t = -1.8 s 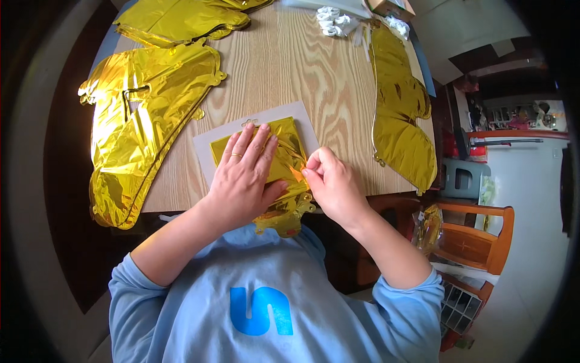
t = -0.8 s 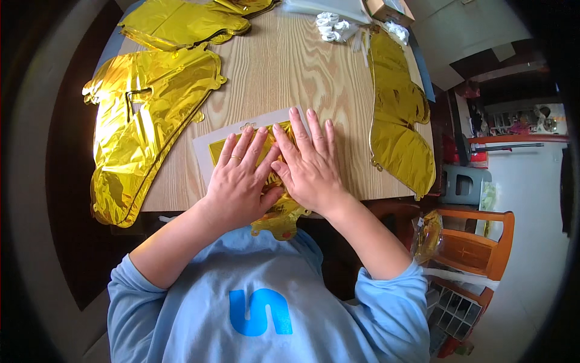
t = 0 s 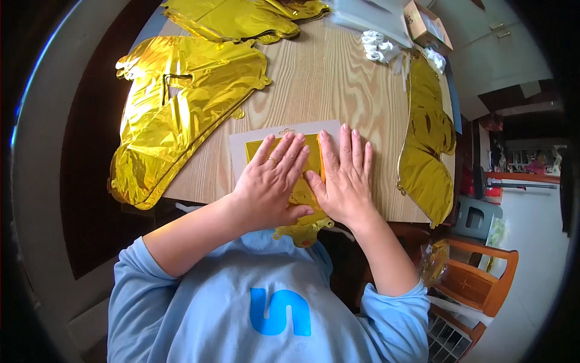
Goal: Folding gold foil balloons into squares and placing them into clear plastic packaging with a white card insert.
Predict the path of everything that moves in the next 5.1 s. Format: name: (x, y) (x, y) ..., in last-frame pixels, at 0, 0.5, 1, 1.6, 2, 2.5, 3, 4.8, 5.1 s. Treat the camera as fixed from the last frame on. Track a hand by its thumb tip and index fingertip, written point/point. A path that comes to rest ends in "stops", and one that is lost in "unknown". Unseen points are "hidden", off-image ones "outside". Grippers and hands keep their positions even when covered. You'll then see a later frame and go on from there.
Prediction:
folded gold foil balloon: (303, 181) (287, 181) (286, 183) (282, 184) (281, 184) (281, 184) (287, 179) (307, 160) (317, 160)
left hand: (310, 212)/(304, 147) (239, 143)/(244, 121) (249, 145)/(251, 131) (241, 191)/(258, 155) (238, 174)/(251, 157) (243, 184)/(248, 160) (290, 212)/(277, 152) (307, 182)/(290, 126) (308, 174)/(293, 119)
right hand: (309, 172)/(326, 131) (310, 172)/(327, 131) (311, 170)/(330, 128) (293, 183)/(305, 138) (290, 186)/(303, 136) (286, 186)/(298, 135) (284, 188)/(297, 137) (315, 161)/(334, 119) (341, 141)/(351, 110)

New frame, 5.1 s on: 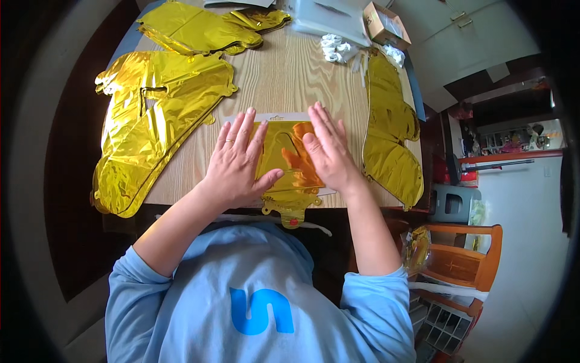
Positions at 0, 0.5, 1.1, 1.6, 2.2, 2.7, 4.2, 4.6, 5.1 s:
folded gold foil balloon: (285, 156) (278, 156) (274, 160) (281, 160) (284, 156) (280, 143) (284, 143) (279, 149) (279, 156)
left hand: (278, 170)/(260, 120) (278, 174)/(261, 127) (254, 200)/(266, 180) (251, 179)/(266, 164) (255, 145)/(261, 137) (254, 137)/(258, 130) (248, 149)/(260, 138) (248, 180)/(261, 157) (277, 184)/(272, 132)

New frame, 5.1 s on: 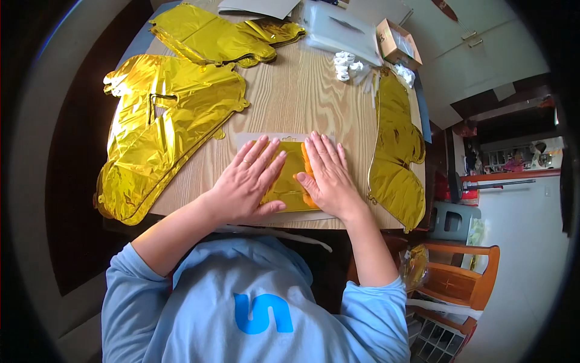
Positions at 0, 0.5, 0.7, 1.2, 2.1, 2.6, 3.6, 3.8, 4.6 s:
folded gold foil balloon: (286, 176) (289, 178) (289, 181) (285, 179) (294, 175) (294, 175) (294, 175) (294, 175) (272, 208)
white card insert: (286, 176) (286, 176) (286, 176) (286, 176) (286, 176) (286, 176) (286, 176) (286, 176) (275, 203)
clear plastic bag with warning text: hidden hidden hidden hidden hidden hidden (339, 24) (321, 28) (247, 97)
right hand: (297, 174)/(309, 139) (299, 179)/(316, 141) (307, 178)/(322, 141) (290, 180)/(306, 141) (307, 175)/(328, 133) (361, 70)/(362, 77) (365, 17)/(368, 23) (338, 12)/(345, 18) (288, 175)/(295, 159)

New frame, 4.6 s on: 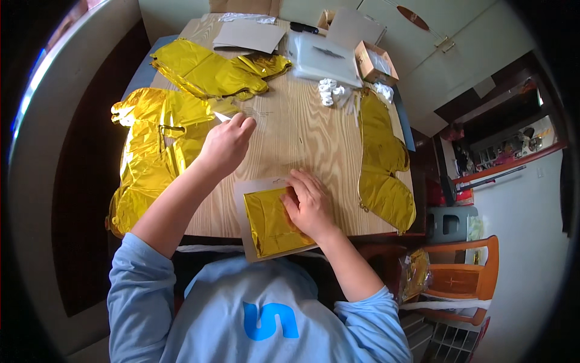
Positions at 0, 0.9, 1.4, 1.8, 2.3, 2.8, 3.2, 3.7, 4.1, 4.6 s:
folded gold foil balloon: (276, 221) (319, 237) (288, 231) (286, 235) (288, 236) (285, 240) (288, 238) (289, 230) (282, 232) (277, 232)
white card insert: (278, 218) (319, 231) (289, 227) (287, 228) (289, 230) (286, 235) (289, 232) (289, 225) (280, 226) (274, 225)
clear plastic bag with warning text: (246, 127) (251, 147) (249, 157) (262, 173) (279, 173) (269, 166) (271, 166) (276, 176) (271, 176) (266, 167)
left hand: (243, 136)/(247, 128) (248, 170)/(247, 164) (253, 183)/(261, 175) (251, 193)/(252, 190) (265, 185)/(267, 181) (258, 181)/(258, 180) (256, 186)/(258, 184) (269, 217)/(270, 209) (256, 214)/(266, 208) (237, 210)/(218, 169)
right hand: (287, 193)/(292, 179) (324, 260)/(329, 240) (298, 249)/(295, 232) (293, 252)/(291, 239) (293, 255)/(287, 248) (293, 257)/(290, 246) (292, 257)/(290, 245) (287, 249)/(284, 235) (281, 251)/(278, 236) (283, 251)/(278, 236)

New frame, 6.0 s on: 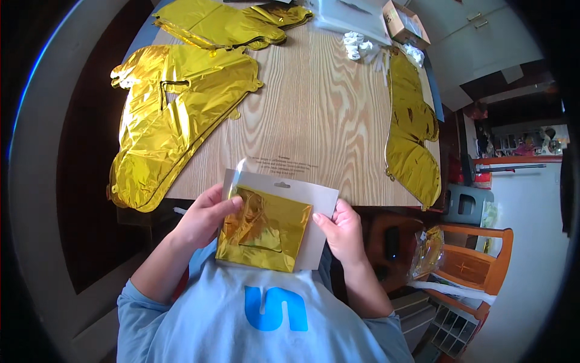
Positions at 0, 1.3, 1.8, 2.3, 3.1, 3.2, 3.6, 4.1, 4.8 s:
folded gold foil balloon: (265, 231) (279, 219) (286, 223) (282, 237) (286, 235) (282, 235) (279, 234) (281, 216) (291, 182)
white card insert: (275, 223) (281, 210) (289, 216) (285, 231) (285, 227) (279, 227) (280, 226) (279, 212) (290, 178)
clear plastic bag with warning text: (281, 186) (282, 195) (293, 205) (289, 215) (288, 213) (282, 214) (279, 227) (278, 213) (290, 179)
left hand: (234, 195)/(249, 187) (242, 257)/(247, 212) (245, 262)/(249, 221) (241, 198)/(253, 191) (239, 193)/(253, 188) (238, 182)/(251, 174) (230, 224)/(240, 206) (247, 262)/(232, 201) (256, 225)/(238, 174)
right hand: (315, 214)/(315, 201) (317, 250)/(325, 213) (332, 243)/(323, 222) (340, 211)/(323, 204) (345, 190)/(323, 190) (335, 193)/(317, 194) (320, 229)/(309, 232) (312, 256)/(335, 206) (311, 228)/(330, 193)

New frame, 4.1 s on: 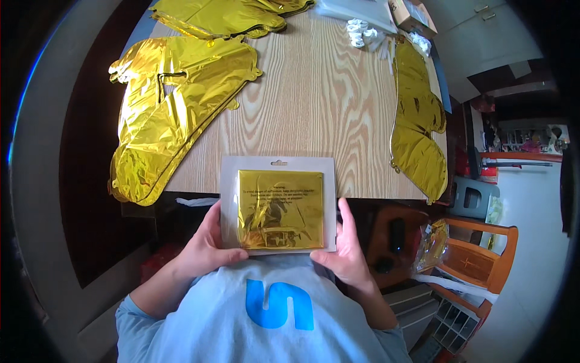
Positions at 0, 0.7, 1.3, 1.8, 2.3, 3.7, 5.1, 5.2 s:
folded gold foil balloon: (281, 210) (292, 174) (291, 163) (293, 159) (290, 158) (294, 148) stops
white card insert: (279, 205) (291, 169) (289, 159) (292, 157) (290, 155) (294, 145) stops
clear plastic bag with warning text: (279, 205) (291, 170) (290, 162) (293, 161) (291, 158) (290, 151) (291, 144) (290, 143)
left hand: (246, 255)/(232, 193) (256, 217)/(238, 165) (263, 208)/(263, 181) (263, 195)/(264, 191) (261, 199)/(265, 194) (265, 199)/(267, 194) (268, 192)/(283, 182) (288, 202)/(310, 192)
right hand: (313, 250)/(338, 199) (313, 221)/(333, 185) (335, 205)/(353, 186) (268, 225)/(276, 196) (270, 223)/(272, 194) (374, 156)/(379, 156) (340, 190)/(347, 188) (341, 197)/(347, 191)

